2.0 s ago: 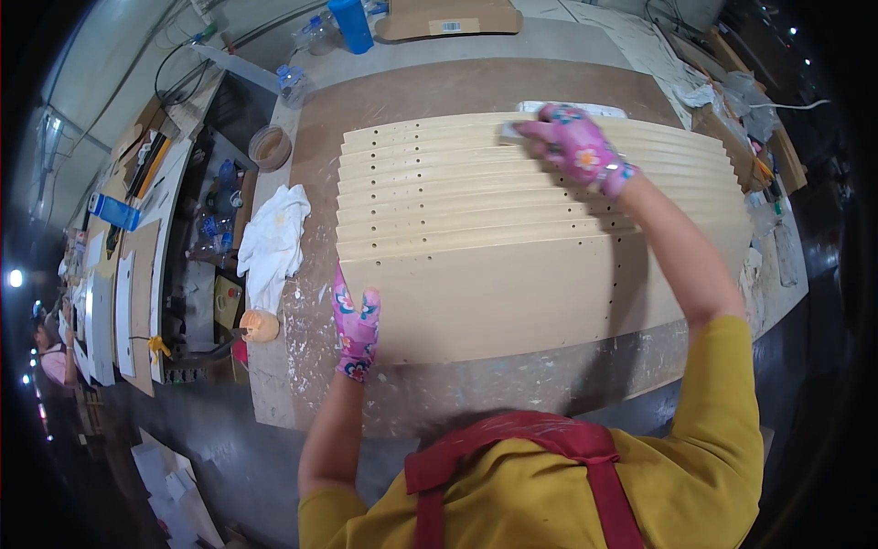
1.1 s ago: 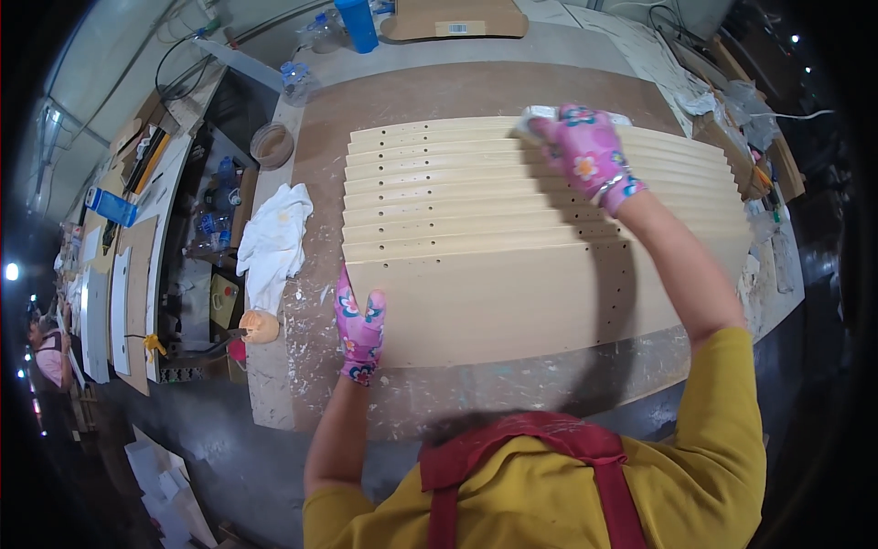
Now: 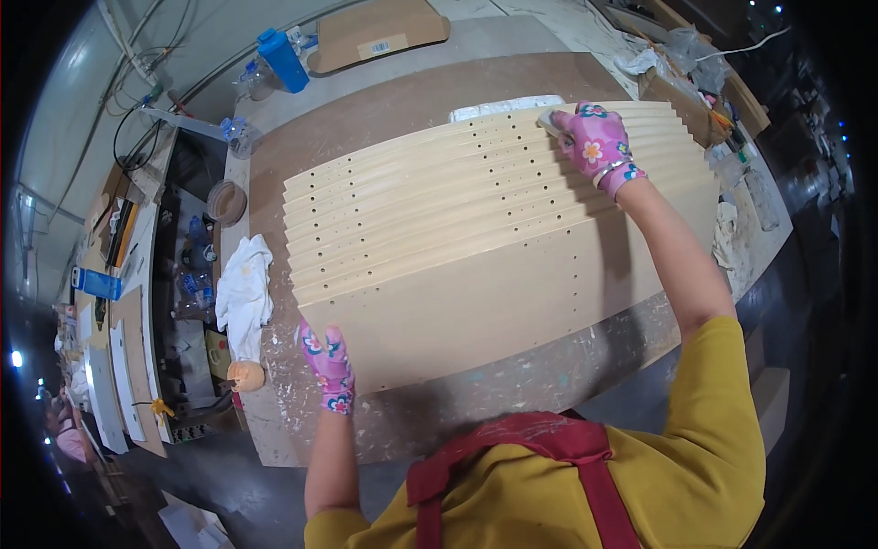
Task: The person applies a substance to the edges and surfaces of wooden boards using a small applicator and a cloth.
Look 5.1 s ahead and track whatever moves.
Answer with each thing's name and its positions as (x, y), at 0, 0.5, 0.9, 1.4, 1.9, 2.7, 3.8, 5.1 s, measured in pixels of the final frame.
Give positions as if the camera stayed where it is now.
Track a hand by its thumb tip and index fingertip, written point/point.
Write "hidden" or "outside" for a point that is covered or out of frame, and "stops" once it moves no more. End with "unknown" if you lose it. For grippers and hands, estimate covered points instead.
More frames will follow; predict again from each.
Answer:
small yellow and grey sponge pad: (549, 122) (504, 141) (512, 133) (557, 117) (571, 97) (584, 113) (594, 161) (638, 183)
left hand: (325, 327)/(311, 311) (324, 328)/(317, 313) (319, 333)/(316, 323) (328, 327)/(317, 314) (326, 331)/(310, 315) (501, 320)/(520, 302) (513, 313)/(533, 296) (563, 287)/(575, 280)
right hand: (563, 133)/(560, 121) (526, 151)/(524, 141) (531, 150)/(524, 132) (564, 122)/(567, 113) (568, 103)/(565, 102) (602, 125)/(589, 107) (608, 177)/(599, 156) (651, 208)/(646, 180)

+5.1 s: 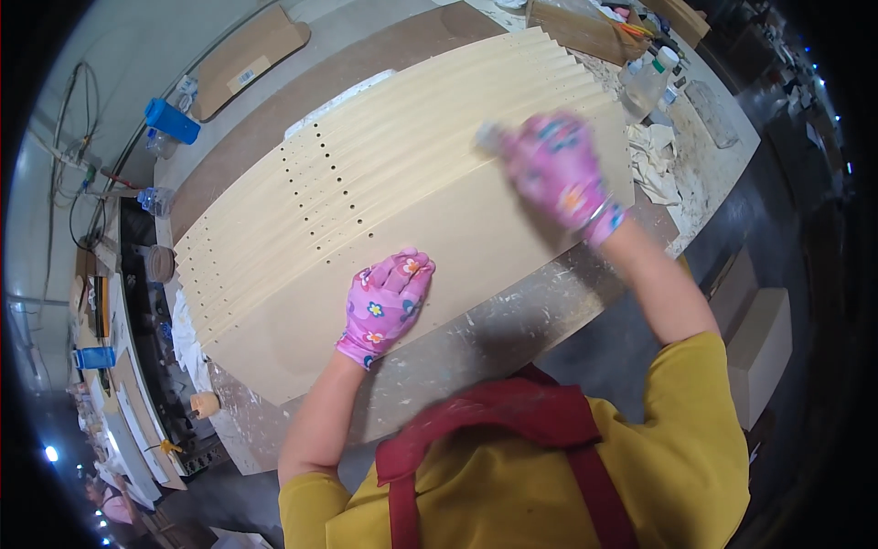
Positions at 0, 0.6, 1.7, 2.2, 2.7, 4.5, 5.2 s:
small yellow and grey sponge pad: (488, 139) (640, 94) (476, 68) (387, 97) (393, 86) (540, 38) (562, 36)
right hand: (516, 163)/(498, 132) (627, 103)/(627, 84) (476, 80)/(478, 78) (416, 108)/(402, 91) (422, 99)/(412, 84) (533, 52)/(540, 51) (557, 52)/(552, 42)

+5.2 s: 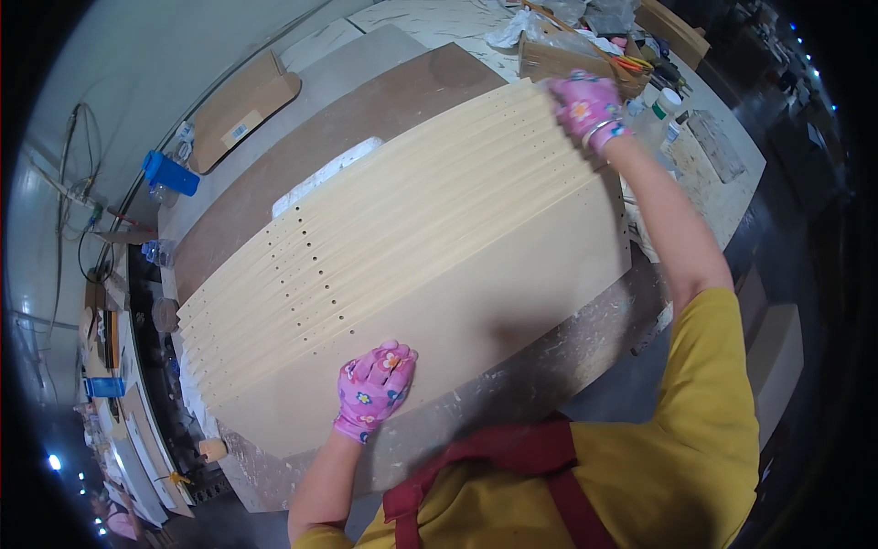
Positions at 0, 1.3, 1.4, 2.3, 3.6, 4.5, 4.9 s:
small yellow and grey sponge pad: (545, 88) (301, 308) (345, 232) (591, 107) (542, 163) (428, 160) (414, 163)
right hand: (540, 105)/(535, 94) (330, 284)/(323, 270) (374, 234)/(361, 213) (585, 124)/(581, 101) (599, 136)/(594, 97) (449, 171)/(421, 138) (425, 176)/(408, 146)

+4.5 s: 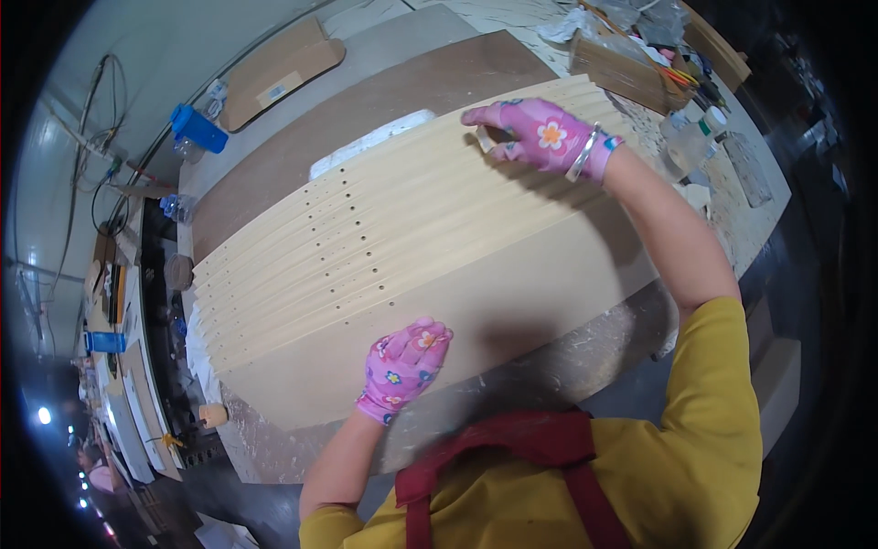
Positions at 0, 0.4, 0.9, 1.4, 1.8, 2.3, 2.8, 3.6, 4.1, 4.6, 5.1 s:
small yellow and grey sponge pad: (487, 139) (473, 140) (402, 116) (351, 138) (257, 201) (242, 216) (348, 155) (349, 171) (467, 115) (569, 82) (611, 86)
left hand: (436, 345)/(445, 341) (437, 356)/(449, 338) (438, 349)/(455, 330) (462, 352)/(475, 324) (470, 347)/(473, 330) (474, 353)/(475, 333) (470, 368)/(479, 346) (447, 368)/(460, 345) (438, 368)/(447, 354) (432, 359)/(444, 355) (434, 360)/(445, 355)
right hand: (507, 153)/(481, 116) (483, 154)/(467, 122) (402, 129)/(401, 126) (346, 143)/(351, 136) (254, 208)/(264, 207) (244, 220)/(240, 209) (348, 161)/(349, 142) (370, 159)/(378, 159) (465, 115)/(474, 119) (573, 93)/(565, 77) (603, 96)/(599, 78)

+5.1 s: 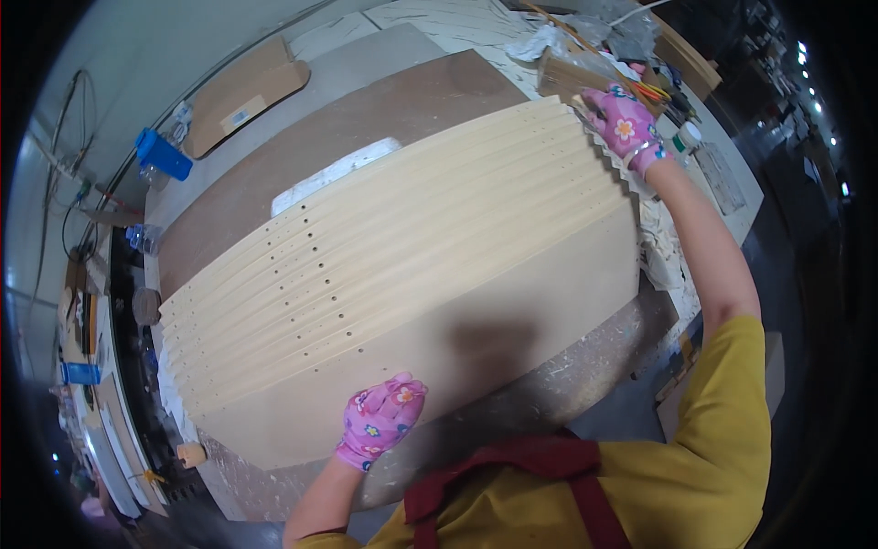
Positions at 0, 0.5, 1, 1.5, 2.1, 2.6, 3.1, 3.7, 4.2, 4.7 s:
small yellow and grey sponge pad: (580, 104) (535, 110) (586, 109) (376, 141) (555, 79) (573, 83) (545, 88) (575, 95) (309, 189) (283, 210)
right hand: (572, 115)/(568, 96) (529, 116)/(525, 110) (572, 101)/(575, 107) (387, 148)/(393, 150) (555, 86)/(555, 78) (570, 90)/(562, 75) (550, 103)/(541, 86) (579, 104)/(568, 84) (328, 201)/(313, 171) (313, 199)/(289, 189)

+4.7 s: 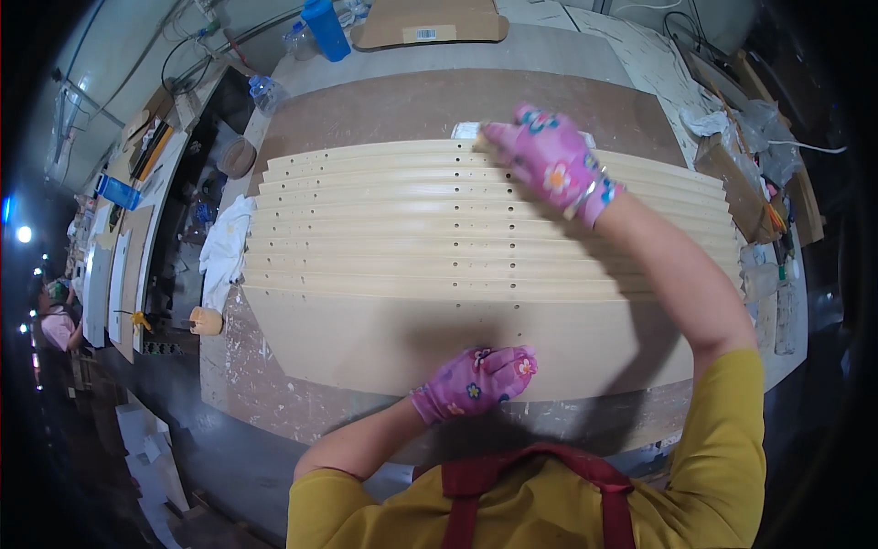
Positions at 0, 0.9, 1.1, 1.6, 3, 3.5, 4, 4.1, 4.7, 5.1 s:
small yellow and grey sponge pad: (486, 139) (381, 146) (353, 143) (318, 131) (467, 146) (637, 135) (637, 161) (654, 156) (716, 181) (632, 209)
left hand: (505, 374)/(530, 366) (527, 382)/(543, 367) (539, 380)/(548, 367) (520, 391)/(523, 376) (485, 394)/(511, 378) (488, 387)/(499, 383) (477, 385)/(489, 385) (473, 382)/(489, 382) stops
right hand: (521, 147)/(502, 125) (410, 145)/(390, 134) (380, 137)/(366, 124) (338, 138)/(319, 124) (494, 159)/(490, 145) (628, 146)/(629, 136) (663, 167)/(661, 161) (669, 165)/(668, 159) (727, 192)/(729, 180) (639, 224)/(642, 210)

